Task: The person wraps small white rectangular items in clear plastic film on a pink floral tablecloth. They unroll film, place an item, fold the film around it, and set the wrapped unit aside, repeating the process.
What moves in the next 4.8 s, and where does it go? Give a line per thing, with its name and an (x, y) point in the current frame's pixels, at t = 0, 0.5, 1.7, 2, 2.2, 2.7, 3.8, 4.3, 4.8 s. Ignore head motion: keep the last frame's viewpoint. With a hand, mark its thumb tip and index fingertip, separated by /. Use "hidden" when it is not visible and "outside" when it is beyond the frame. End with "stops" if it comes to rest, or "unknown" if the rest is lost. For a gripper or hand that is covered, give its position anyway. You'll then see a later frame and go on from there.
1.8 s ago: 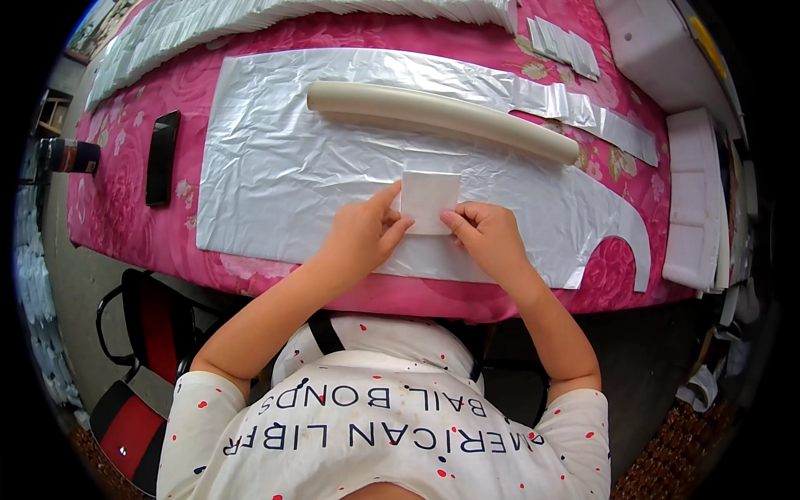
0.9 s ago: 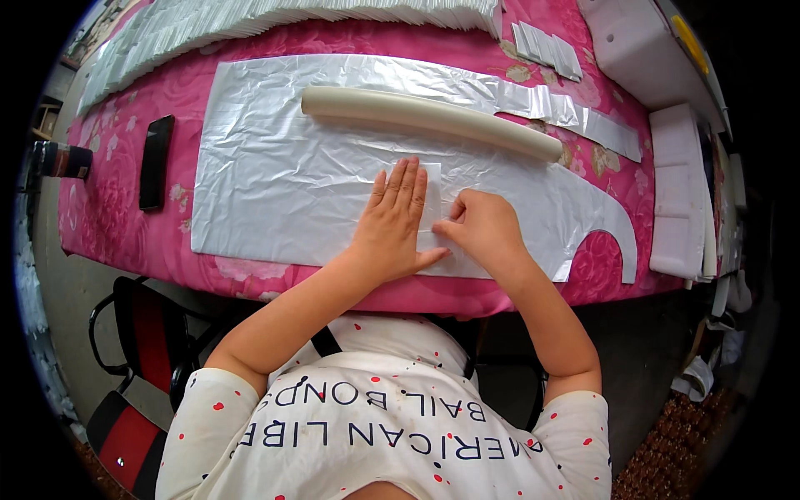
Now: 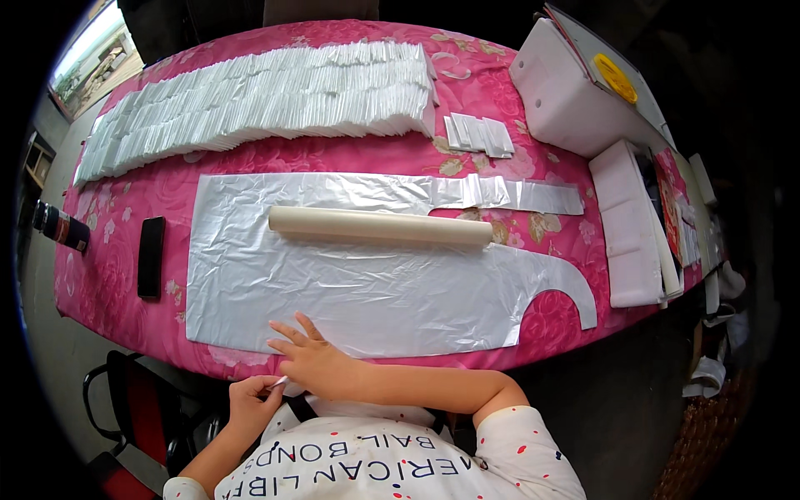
cream rolling tube: (380, 226) (380, 226) (414, 279) (422, 288) (425, 290) (433, 284) (411, 302) stops
folded white plastic square: (280, 382) (500, 135) stops
thin white plastic apron: (369, 269) (369, 269) (369, 269) (379, 269) (380, 272) (368, 289) (349, 273) (351, 262) (354, 261)
left hand: (283, 386)/(281, 380) (305, 370)/(306, 351) (429, 350)/(424, 291) (435, 360)/(433, 303) (437, 358)/(435, 301) (337, 296)/(339, 298) (393, 308)/(395, 268) stops
right hand: (293, 377)/(299, 373) (506, 132)/(505, 131) (540, 288)/(547, 267) (571, 289)/(576, 280) (567, 288)/(572, 288) (403, 375)/(403, 346) (408, 297)/(422, 315) (501, 175)/(494, 170) (596, 145)/(584, 125)

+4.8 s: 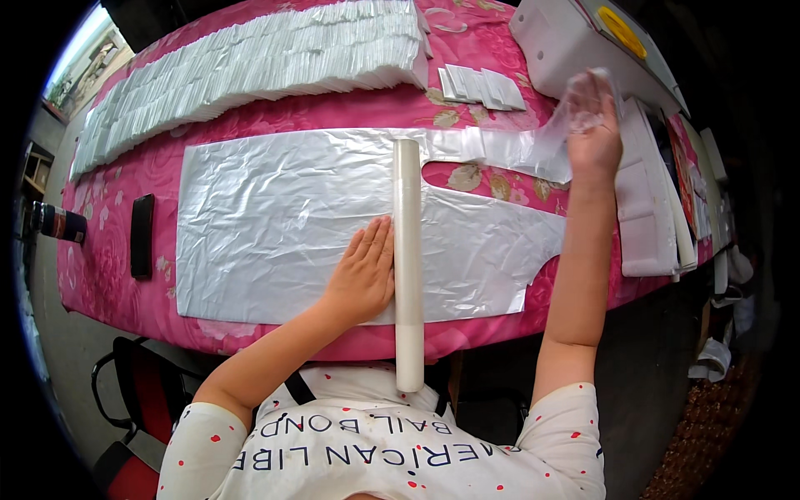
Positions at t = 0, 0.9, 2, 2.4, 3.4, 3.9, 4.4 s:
cream rolling tube: (409, 262) (414, 262) (230, 247) (217, 260) (308, 310) (340, 322) (348, 292)
thin white plastic apron: (344, 219) (329, 226) (252, 231) (249, 226) (326, 287) (436, 216) (376, 229)
left hand: (389, 269)/(390, 228) (388, 222)/(377, 179) (220, 345)/(190, 315) (211, 364)/(232, 328) (263, 363)/(305, 375) (266, 398)/(291, 397) (313, 319)/(322, 279)
right hand: (610, 97)/(597, 75) (400, 283)/(391, 255) (204, 269)/(193, 243) (192, 213)/(214, 191) (368, 203)/(367, 206) (505, 141)/(505, 145) (416, 143)/(416, 147)

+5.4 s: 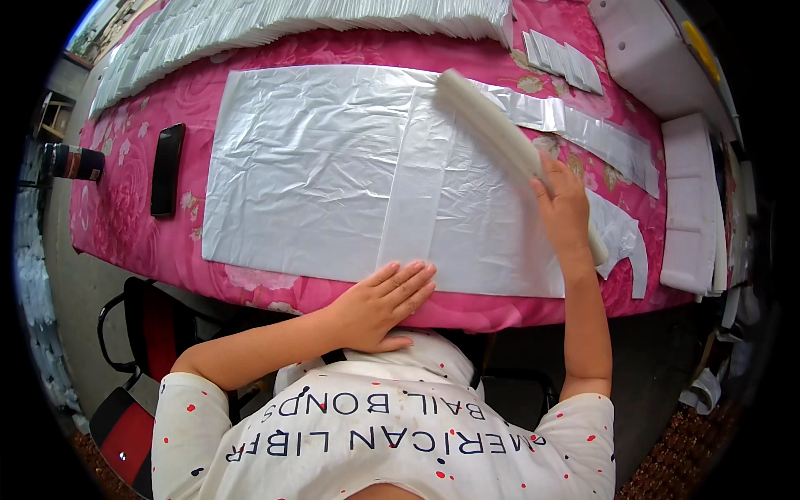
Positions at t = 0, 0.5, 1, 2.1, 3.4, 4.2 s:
cream rolling tube: (525, 156) (436, 229) (436, 110) stops
thin white plastic apron: (416, 194) (412, 200) (410, 213) (413, 182) (414, 211) (414, 214)
left hand: (412, 343)/(430, 285) (398, 320)/(427, 297) (379, 324)/(411, 302) (412, 258)/(412, 202) (401, 218)/(385, 178) (432, 261)/(409, 181)
right hand: (534, 185)/(543, 150) (461, 249)/(445, 218) (455, 154)/(434, 120) (428, 222)/(438, 205) (434, 223)/(437, 234) (450, 243)/(462, 220)

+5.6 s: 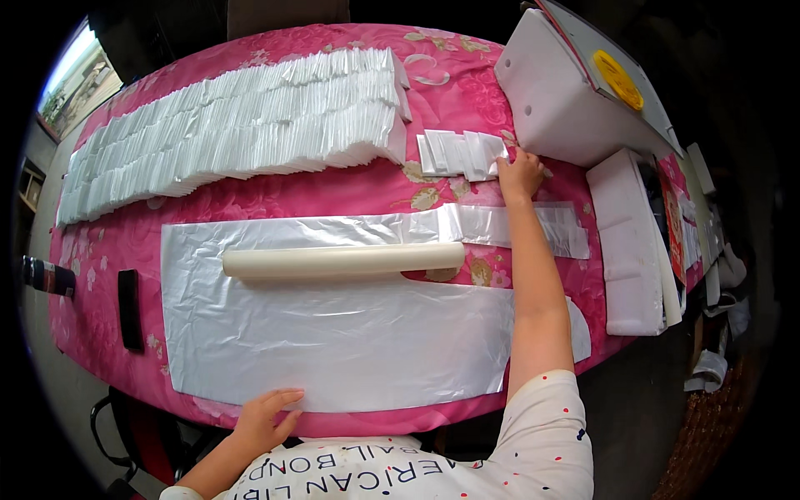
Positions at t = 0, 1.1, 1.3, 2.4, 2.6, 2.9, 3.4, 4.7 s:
cream rolling tube: (344, 260) (368, 338) (373, 344) (387, 354) (393, 352) stops
thin white plastic apron: (350, 319) (350, 319) (350, 319) (361, 325) (361, 335) (324, 332) (319, 329) (323, 304)
left hand: (298, 415)/(300, 397) (390, 392)/(388, 346) (396, 398)/(399, 354) (414, 402)/(416, 359) (402, 389)/(404, 359) (252, 352)/(255, 344) (353, 360)/(361, 329) (378, 361)/(377, 320)
right hand: (498, 159)/(517, 150) (594, 332)/(603, 315) (534, 338)/(546, 313) (510, 343)/(520, 344) (382, 419)/(386, 406) (383, 435)/(402, 419) (388, 435)/(402, 423) (597, 177)/(585, 155)

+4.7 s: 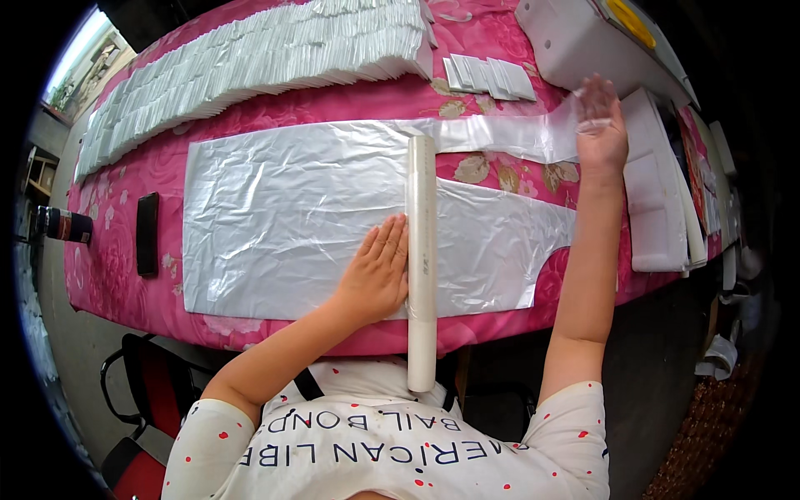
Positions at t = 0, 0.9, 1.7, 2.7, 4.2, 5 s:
cream rolling tube: (421, 260) (429, 260) (275, 247) (248, 244) (311, 309) (351, 264)
thin white plastic apron: (350, 215) (333, 228) (263, 238) (257, 216) (336, 263) (386, 220)
left hand: (405, 271)/(406, 226) (388, 195)/(389, 170) (188, 260)/(219, 251) (206, 360)/(263, 341) (272, 368)/(304, 371) (354, 295)/(365, 261)
right hand: (618, 99)/(605, 80) (428, 262)/(425, 231) (258, 291)/(240, 260) (220, 182)/(241, 160) (403, 169)/(406, 172) (423, 138)/(426, 141)

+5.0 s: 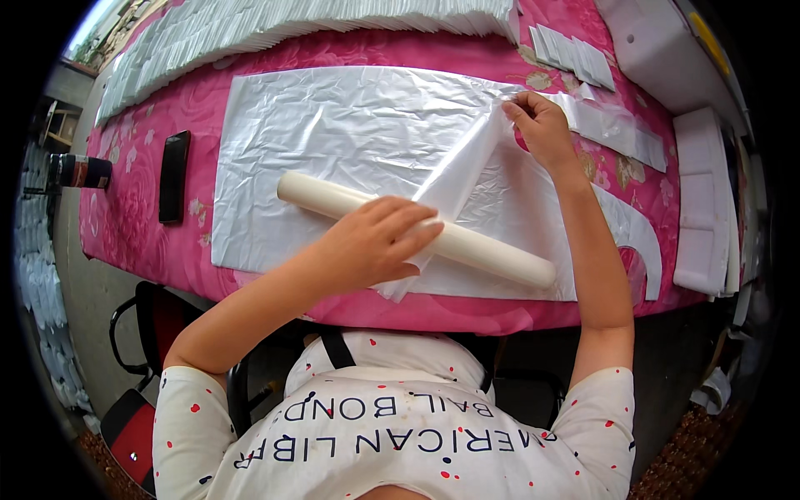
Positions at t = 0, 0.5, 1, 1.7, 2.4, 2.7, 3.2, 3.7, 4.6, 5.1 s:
cream rolling tube: (419, 230) (416, 210) (561, 145) (449, 112) (444, 134) stops
thin white plastic apron: (452, 185) (438, 181) (436, 196) (436, 217) (436, 240) (452, 202) (442, 185) (440, 191) (444, 248) (451, 249)
left hand: (417, 264)/(438, 228) (422, 338)/(439, 276) (413, 334)/(443, 281) (412, 325)/(444, 304) (403, 296)/(429, 249) (421, 255)/(425, 213) (438, 268)/(436, 211) (429, 255)/(436, 211) (410, 298)/(435, 275) (409, 286)/(447, 263)
right hand: (505, 105)/(505, 109) (459, 201)/(464, 159) (578, 193)/(587, 159) (482, 132)/(469, 102) (454, 267)/(438, 247) (457, 232)/(456, 226) (448, 229)/(460, 219) (456, 231)/(446, 189) (461, 280)/(450, 266) (466, 277)/(459, 263)

